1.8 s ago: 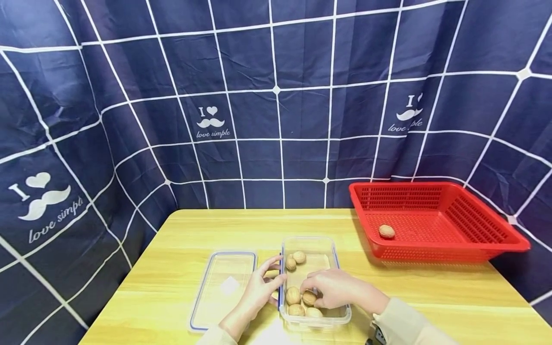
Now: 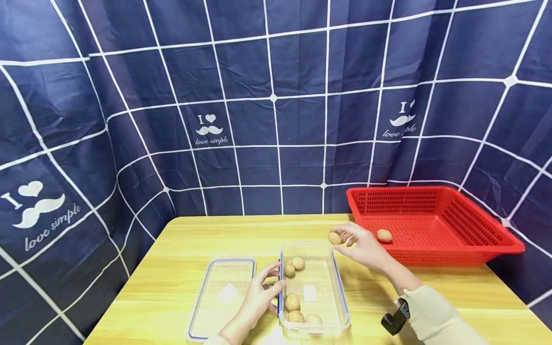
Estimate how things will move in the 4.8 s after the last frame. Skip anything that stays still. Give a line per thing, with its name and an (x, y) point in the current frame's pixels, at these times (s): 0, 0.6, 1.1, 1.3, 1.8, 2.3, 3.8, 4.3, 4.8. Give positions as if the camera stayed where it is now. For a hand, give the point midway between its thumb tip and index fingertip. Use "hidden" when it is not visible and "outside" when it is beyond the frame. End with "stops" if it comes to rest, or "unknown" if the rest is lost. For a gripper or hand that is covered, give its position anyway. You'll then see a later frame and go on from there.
brown walnut: (335, 238) (364, 217) (384, 215) (390, 218) (403, 225) (396, 235) stops
right hand: (342, 240) (372, 218) (393, 217) (399, 218) (415, 224) (407, 220) (362, 212) (342, 222) (322, 232)

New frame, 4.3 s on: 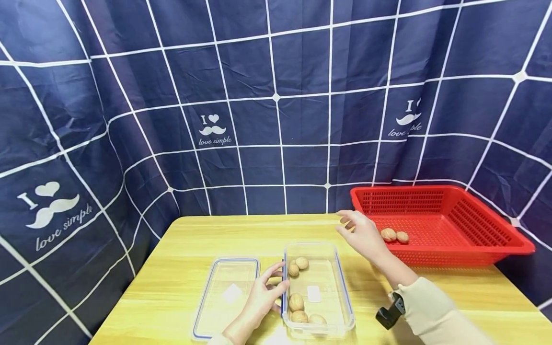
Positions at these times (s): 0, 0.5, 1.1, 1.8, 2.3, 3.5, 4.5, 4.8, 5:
brown walnut: (293, 270) (293, 270) (293, 270) (293, 270) (293, 270) (293, 277) (298, 273) (302, 269) (305, 267)
right hand: (346, 222) (326, 233) (314, 250) (307, 265) (303, 271) (298, 281) (304, 279) (309, 273) (312, 271)

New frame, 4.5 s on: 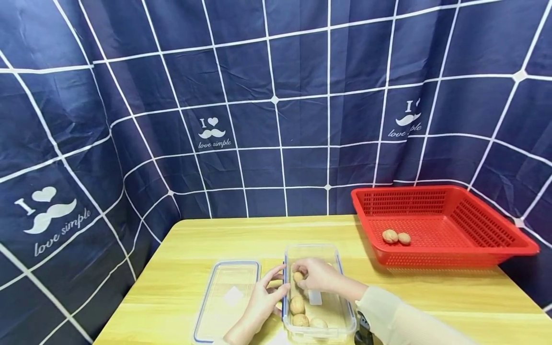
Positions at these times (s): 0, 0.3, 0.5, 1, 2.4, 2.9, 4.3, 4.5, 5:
brown walnut: (298, 277) (303, 272) (305, 270) (313, 261) (361, 227) (383, 224) hidden hidden hidden
right hand: (304, 282) (309, 277) (313, 274) (320, 266) (368, 229) (391, 225) (386, 224) (381, 223) (366, 224)

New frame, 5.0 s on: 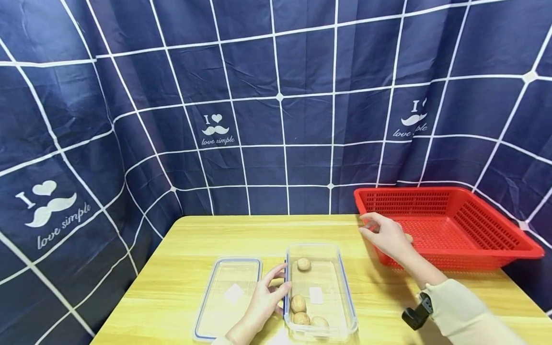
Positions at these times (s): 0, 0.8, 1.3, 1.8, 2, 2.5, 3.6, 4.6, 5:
right hand: (369, 224) (345, 233) (331, 243) (322, 252) (319, 255) (314, 261) (310, 274) (311, 267) (315, 260)

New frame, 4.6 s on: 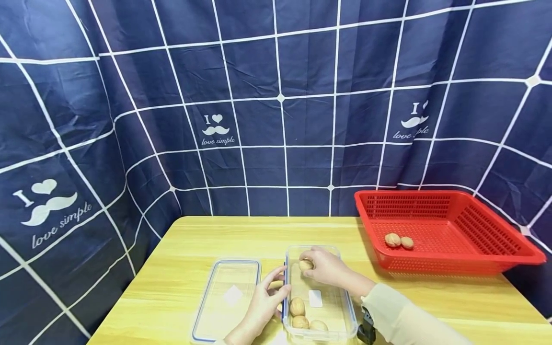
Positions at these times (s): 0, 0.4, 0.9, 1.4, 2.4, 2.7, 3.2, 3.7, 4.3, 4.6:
pale tan walnut: (305, 265) (310, 259) (318, 251) (329, 247) (368, 230) (379, 228) (392, 230) (386, 244) stops
right hand: (310, 269) (315, 263) (322, 255) (334, 248) (374, 231) (386, 228) (398, 231) (397, 239) (398, 235) (397, 234)

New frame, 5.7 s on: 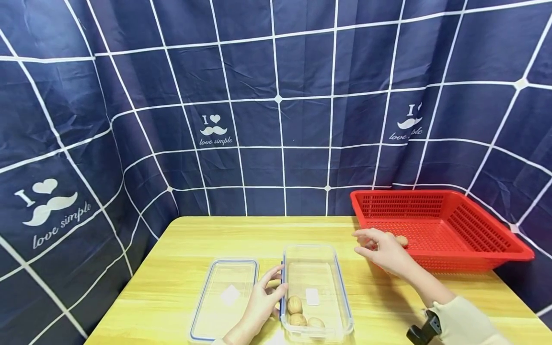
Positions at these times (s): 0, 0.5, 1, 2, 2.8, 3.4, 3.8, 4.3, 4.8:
pale tan walnut: (316, 325) (316, 325) (316, 325) (316, 325) (317, 324) (317, 316) (316, 308) (318, 297) (324, 286)
right hand: (364, 243) (347, 259) (334, 278) (325, 321) (330, 327) (327, 320) (325, 313) (326, 302) (332, 292)

